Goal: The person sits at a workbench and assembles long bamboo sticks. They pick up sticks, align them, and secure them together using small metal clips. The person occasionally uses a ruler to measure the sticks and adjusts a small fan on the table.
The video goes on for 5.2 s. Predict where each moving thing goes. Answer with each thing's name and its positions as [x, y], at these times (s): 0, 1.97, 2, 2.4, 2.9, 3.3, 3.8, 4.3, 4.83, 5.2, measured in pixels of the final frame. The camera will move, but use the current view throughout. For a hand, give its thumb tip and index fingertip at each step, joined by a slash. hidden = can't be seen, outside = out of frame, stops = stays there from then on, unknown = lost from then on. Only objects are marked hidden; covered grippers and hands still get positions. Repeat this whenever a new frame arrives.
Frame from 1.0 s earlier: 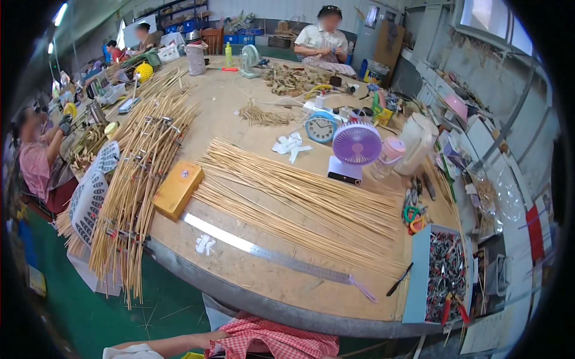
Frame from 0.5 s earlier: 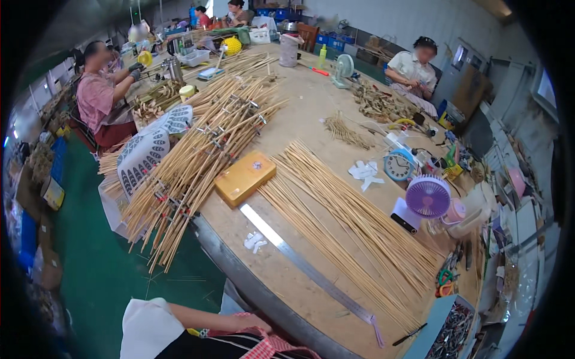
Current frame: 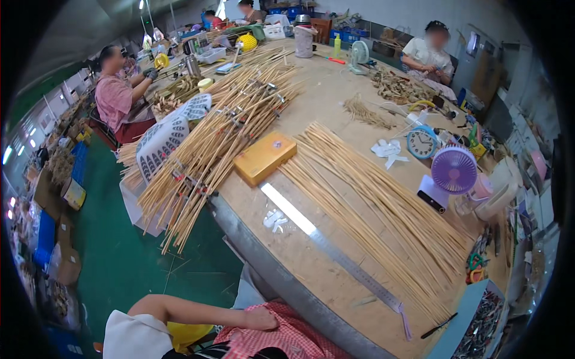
pair of long thin bamboo sticks: hidden hidden hidden hidden hidden hidden [395, 197] [353, 244] [268, 275] [268, 277]
left hand: [272, 328]/[268, 324] [308, 331]/[307, 326] [308, 330]/[308, 326] [311, 332]/[306, 326] [312, 333]/[306, 328] [305, 331]/[306, 326] [305, 331]/[305, 327] [305, 316]/[311, 310] [267, 276]/[276, 269] [269, 276]/[278, 268]
right hand: outside [416, 245]/[420, 243] [419, 243]/[423, 241] [424, 241]/[426, 239] [422, 242]/[423, 239] [418, 240]/[419, 238] [431, 239]/[433, 237] [380, 317]/[379, 317] [314, 332]/[314, 333] [325, 331]/[327, 331]

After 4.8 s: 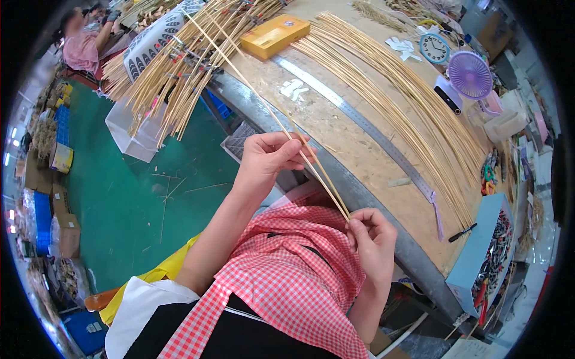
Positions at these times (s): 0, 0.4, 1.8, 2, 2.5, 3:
pair of long thin bamboo sticks: [295, 144] [296, 145] [287, 133] [283, 126] [282, 128] [277, 123]
long thin bamboo stick: hidden hidden hidden hidden [376, 110] [282, 128]
left hand: [296, 141]/[304, 136] [298, 141]/[307, 135] [301, 149]/[311, 146] stops
right hand: [354, 220]/[353, 221] [368, 216]/[370, 215] [423, 155]/[422, 154] [423, 154]/[423, 154] [414, 172]/[416, 166] [345, 210]/[343, 189]

